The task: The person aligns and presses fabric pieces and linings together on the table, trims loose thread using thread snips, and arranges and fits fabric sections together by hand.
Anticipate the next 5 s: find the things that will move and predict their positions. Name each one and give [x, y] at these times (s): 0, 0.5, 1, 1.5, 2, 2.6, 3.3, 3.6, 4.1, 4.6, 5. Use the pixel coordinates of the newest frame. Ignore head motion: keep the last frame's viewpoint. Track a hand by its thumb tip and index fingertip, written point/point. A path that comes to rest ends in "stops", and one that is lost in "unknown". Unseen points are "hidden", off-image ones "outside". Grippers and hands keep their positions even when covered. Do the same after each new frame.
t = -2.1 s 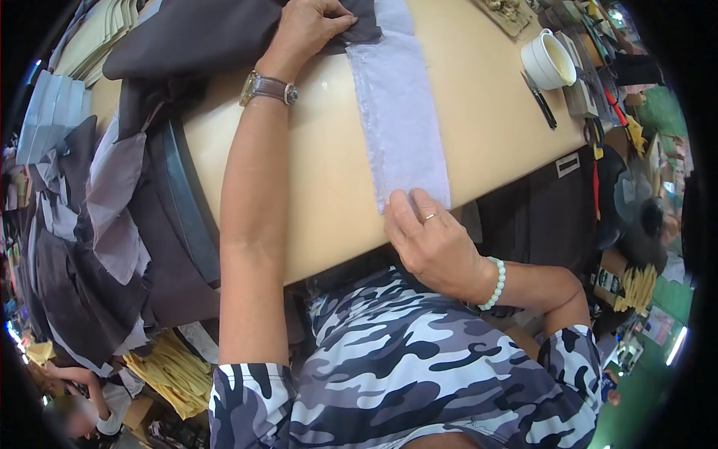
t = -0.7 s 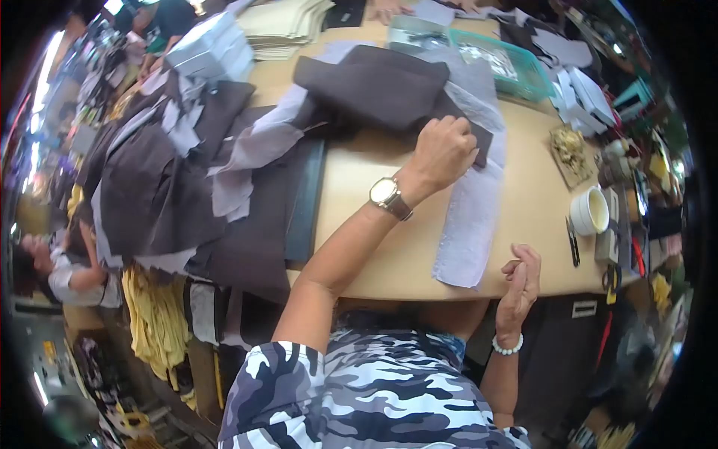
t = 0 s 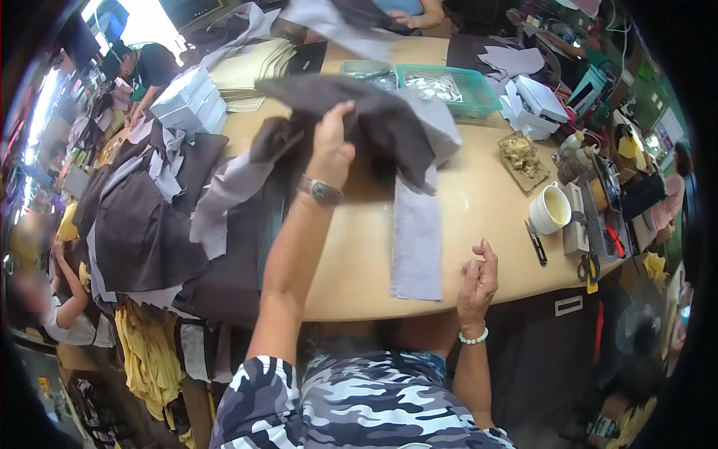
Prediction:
dark fabric panel with lavender lining: [370, 123] [323, 114] [285, 109] stops
dark fabric panel with lavender lining: [146, 230] [146, 230] [146, 230] [143, 239] [140, 201] [377, 218] [388, 231] [399, 243] [395, 237] [387, 237] [382, 202]

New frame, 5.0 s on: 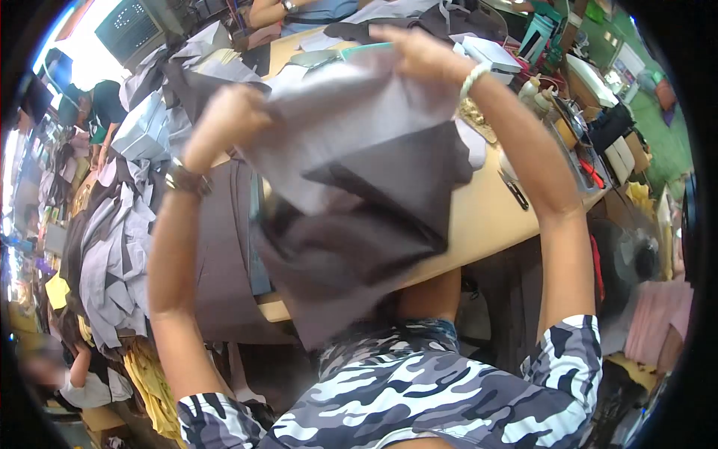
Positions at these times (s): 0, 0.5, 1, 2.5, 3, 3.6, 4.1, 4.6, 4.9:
dark fabric panel with lavender lining: [353, 180] [341, 81] [342, 170] [323, 102] [317, 103] [323, 125] [331, 123] [318, 127] [318, 127]
left hand: [264, 122]/[258, 110] [128, 75]/[128, 59] [148, 43]/[144, 28] [306, 68]/[312, 52] [379, 122]/[372, 122] [386, 141]/[378, 125] [425, 177]/[422, 180] [419, 197]/[409, 181] [252, 219]/[235, 209]
right hand: [396, 66]/[370, 29] [468, 9]/outside [468, 1]/outside [465, 172]/[483, 140] [491, 136]/[504, 99] [438, 255]/[433, 235] [442, 252]/[443, 232] [478, 214]/[491, 193] [444, 203]/[460, 173]

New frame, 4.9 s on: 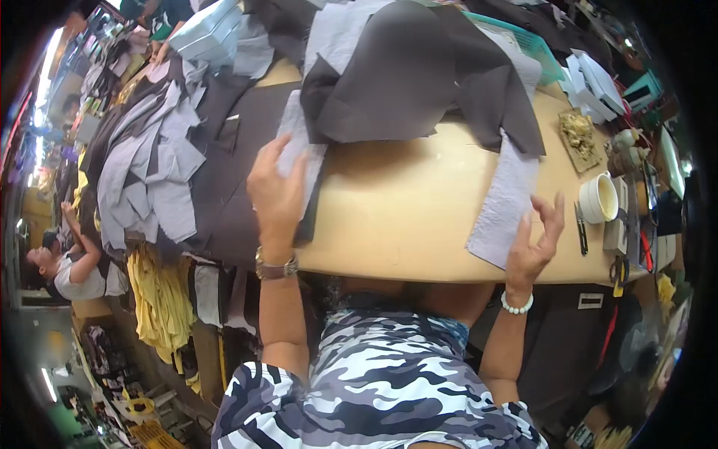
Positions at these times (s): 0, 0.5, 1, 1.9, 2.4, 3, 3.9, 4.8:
dark fabric panel with lavender lining: [404, 79] [385, 75] [389, 83] [416, 142] outside [283, 33] stops
dark fabric panel with lavender lining: [146, 163] [146, 163] [146, 163] [146, 163] [146, 163] [146, 163] [97, 129] [354, 171]
left hand: [312, 154]/[296, 136] [299, 197]/[293, 193] [294, 199]/[296, 193] [386, 188]/[426, 168] unknown
right hand: [523, 216]/[552, 193] [385, 100]/[377, 50] [448, 75]/[457, 38] [444, 299]/[509, 231] [475, 248]/[513, 222] [478, 244]/[509, 219] [480, 242]/[510, 216] [442, 115]/[480, 94]

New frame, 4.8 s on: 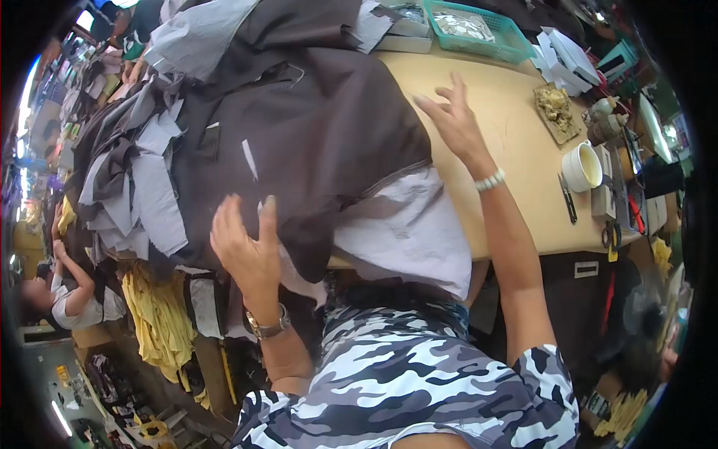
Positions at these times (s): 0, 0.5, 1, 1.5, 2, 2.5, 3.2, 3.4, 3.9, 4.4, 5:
dark fabric panel with lavender lining: [337, 163] [340, 57] [406, 166] [375, 166] [371, 190] [362, 181] [490, 144] [484, 146] [576, 155] [550, 248] [554, 258]
left hand: [285, 202]/[250, 191] [218, 91]/[217, 76] [315, 213]/[324, 209] [272, 170]/[273, 157] [245, 177]/[256, 181] [233, 137]/[243, 117] [458, 116]/[476, 82] [429, 98]/[446, 71] [507, 61]/outside [438, 236]/[448, 173] [456, 73]/[471, 64]
right hand: [417, 101]/[452, 77] [555, 17]/outside [555, 151]/[579, 130] [445, 169]/[480, 119] [468, 180]/[500, 134] [399, 134]/[416, 50] unknown

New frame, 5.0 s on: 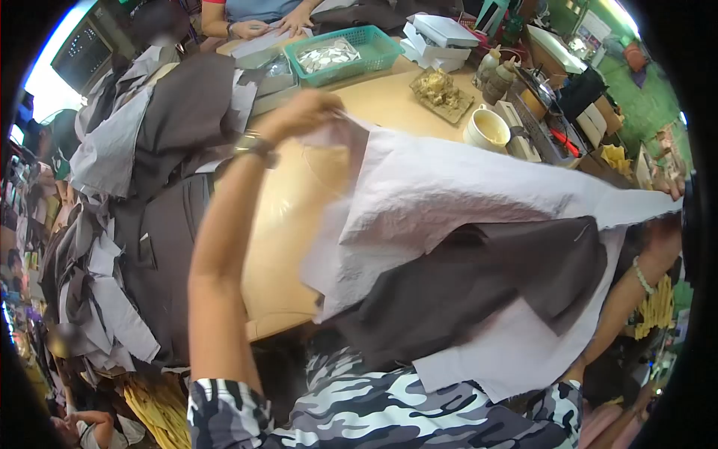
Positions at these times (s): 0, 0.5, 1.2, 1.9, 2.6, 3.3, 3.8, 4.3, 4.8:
dark fabric panel with lavender lining: [471, 241] [290, 32] [314, 172] [326, 215] [319, 214] [294, 263] [320, 253] [316, 239] [313, 234]
left hand: [320, 111]/[332, 95] [51, 90]/[54, 77] [125, 215]/[133, 201] [128, 214]/[134, 201] [151, 200]/[151, 176] [176, 277]/[187, 271] [219, 300]/[208, 251] [341, 248]/[339, 231] [339, 140]/[340, 127]
right hand: [682, 204]/[678, 178] [585, 8]/outside [552, 131]/[490, 97] [378, 330]/[353, 312] [411, 149]/[443, 123] [472, 263]/[439, 207] [444, 242]/[453, 193] [408, 153]/[443, 123] [368, 90]/[369, 25]

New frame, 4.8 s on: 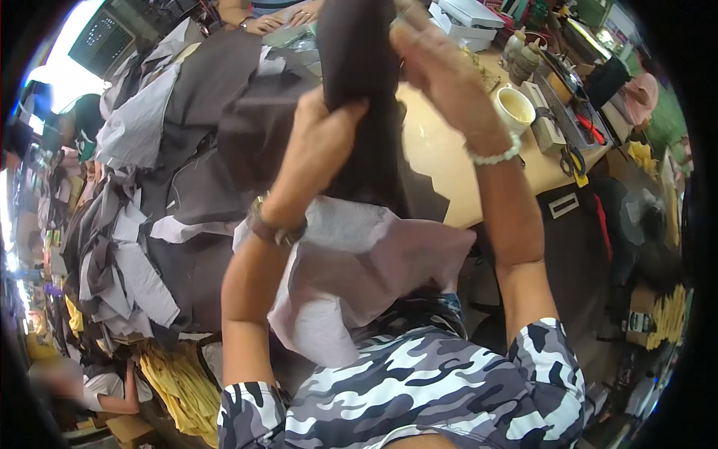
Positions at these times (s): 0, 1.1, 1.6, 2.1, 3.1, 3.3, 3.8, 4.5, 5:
dark fabric panel with lavender lining: [337, 191] [202, 157] [292, 163] [289, 118] [294, 131] [317, 156] [317, 159] [290, 148] [227, 127]
left hand: [363, 103]/[365, 92] [117, 276]/[115, 259] [121, 151]/[122, 139] [195, 56]/[190, 51] [224, 171]/[216, 154] [280, 274]/[286, 269] [436, 226]/[429, 181] [443, 185]/[409, 129] [77, 121]/[86, 115]
right hand: [390, 56]/outside [548, 11]/outside unknown

